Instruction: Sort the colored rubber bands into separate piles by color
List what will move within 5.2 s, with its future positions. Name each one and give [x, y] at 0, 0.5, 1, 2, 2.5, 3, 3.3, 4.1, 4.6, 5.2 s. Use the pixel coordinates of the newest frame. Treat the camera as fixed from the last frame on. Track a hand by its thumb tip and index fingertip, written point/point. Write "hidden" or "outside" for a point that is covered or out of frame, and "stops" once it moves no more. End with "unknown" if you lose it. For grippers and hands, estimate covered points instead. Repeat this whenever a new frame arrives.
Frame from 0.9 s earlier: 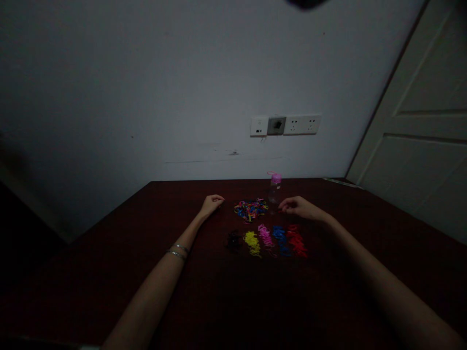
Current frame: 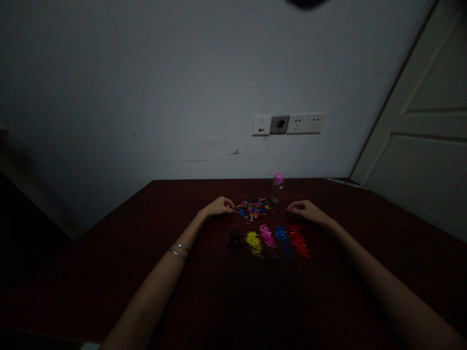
black rubber band: [235, 211] [234, 208] [234, 201] [235, 224] hidden hidden hidden hidden hidden hidden
black rubber band: hidden hidden hidden hidden hidden hidden [263, 209] [263, 206] [259, 205] [245, 223]
left hand: [233, 212]/[235, 211] [231, 208]/[233, 209] [231, 200]/[232, 201] [229, 227]/[235, 224] [223, 197]/[225, 193] stops
right hand: [290, 211]/[287, 213] [291, 210]/[288, 212] [291, 210]/[289, 212] [291, 210]/[288, 211] [291, 210]/[288, 211] [280, 211]/[277, 210] [267, 214]/[263, 210] [268, 211]/[262, 208] [263, 211]/[259, 209] [254, 226]/[247, 225]

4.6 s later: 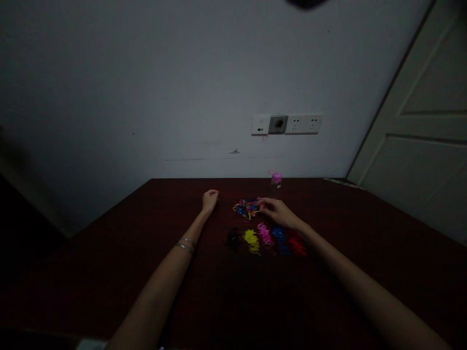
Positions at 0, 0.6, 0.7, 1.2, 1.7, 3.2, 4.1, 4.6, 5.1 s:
black rubber band: [258, 204] [244, 222] hidden hidden hidden hidden hidden hidden hidden
blue rubber band: hidden hidden hidden hidden hidden [266, 207] [266, 207] [274, 208] [278, 222]
left hand: [217, 194]/[219, 193] [218, 195]/[221, 194] [220, 196]/[223, 195] [234, 208]/[233, 208] [232, 208]/[233, 209] [236, 200]/[235, 202] [230, 199]/[229, 201] stops
right hand: [261, 209]/[257, 208] [252, 224]/[245, 224] [253, 222]/[247, 222] [271, 211]/[267, 210] [280, 207]/[277, 207] [270, 212]/[267, 209] [270, 210]/[268, 211] [278, 208]/[275, 209] [284, 221]/[280, 224]

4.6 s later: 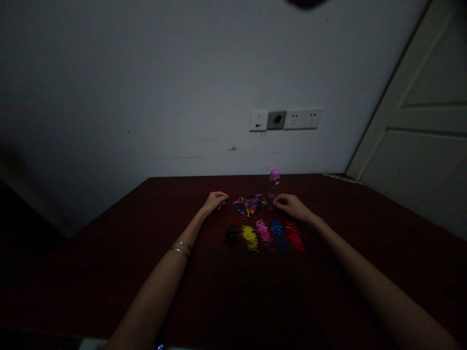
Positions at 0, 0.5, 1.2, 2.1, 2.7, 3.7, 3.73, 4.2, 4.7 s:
blue rubber band: [273, 205] [276, 219] hidden hidden hidden hidden hidden hidden hidden
pink rubber band: hidden hidden [235, 202] [236, 202] [252, 208] hidden hidden hidden hidden
left hand: [228, 197]/[228, 199] [228, 198]/[229, 199] [234, 203]/[232, 200] [233, 204]/[233, 203] [249, 207]/[251, 207] [235, 199]/[235, 198] [233, 198]/[233, 197] [222, 194]/[222, 194] [223, 194]/[223, 195]
right hand: [276, 205]/[274, 206] [283, 218]/[279, 220] [290, 204]/[286, 205] [289, 205]/[285, 206] [289, 205]/[285, 206] [278, 206]/[274, 205] [276, 207]/[272, 205] [265, 206]/[265, 206] [265, 206]/[266, 206]

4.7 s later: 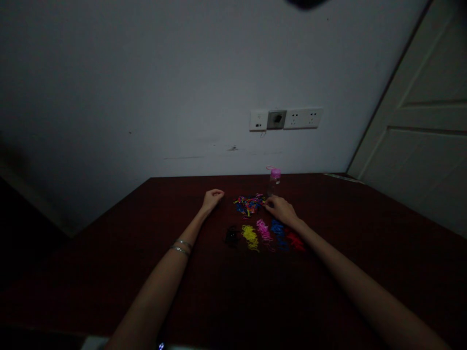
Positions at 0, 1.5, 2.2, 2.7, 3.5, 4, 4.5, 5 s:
red rubber band: [263, 204] [291, 219] hidden hidden hidden hidden hidden hidden
left hand: [224, 194]/[224, 194] [225, 196]/[225, 197] [232, 206]/[234, 204] [235, 205]/[235, 204] stops
right hand: [266, 205]/[266, 206] [293, 217]/[293, 219] [300, 214]/[299, 216] stops

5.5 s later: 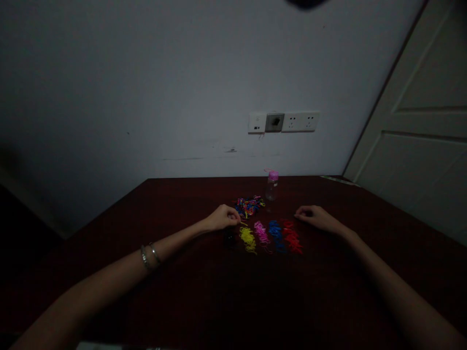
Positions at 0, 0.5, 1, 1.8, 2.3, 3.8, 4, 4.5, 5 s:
yellow rubber band: hidden hidden hidden [262, 204] [262, 204] [264, 202] [263, 203] [266, 201] [251, 231]
left hand: [238, 222]/[240, 223] [235, 212]/[235, 212] [222, 194]/[221, 195] stops
right hand: [296, 216]/[296, 219] [296, 216]/[296, 219] [295, 217]/[296, 218] [282, 212]/[277, 210] [267, 206]/[264, 204] [267, 204]/[266, 204] [267, 204]/[267, 204] [268, 201]/[267, 203] [254, 231]/[254, 233]

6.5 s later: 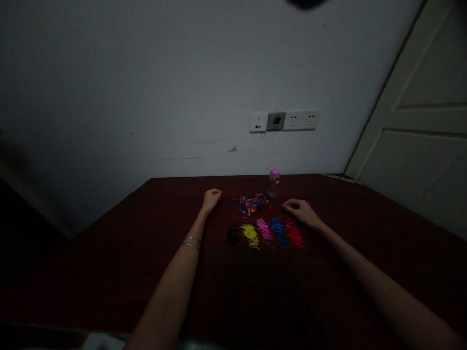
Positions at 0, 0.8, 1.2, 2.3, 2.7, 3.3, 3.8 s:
blue rubber band: hidden [236, 207] [238, 205] [248, 201] [272, 221] hidden hidden
left hand: [220, 194]/[222, 193] [234, 208]/[234, 208] [236, 208]/[237, 208] [247, 202]/[248, 203] [270, 220]/[271, 221] [269, 215]/[271, 215] [223, 193]/[225, 197]

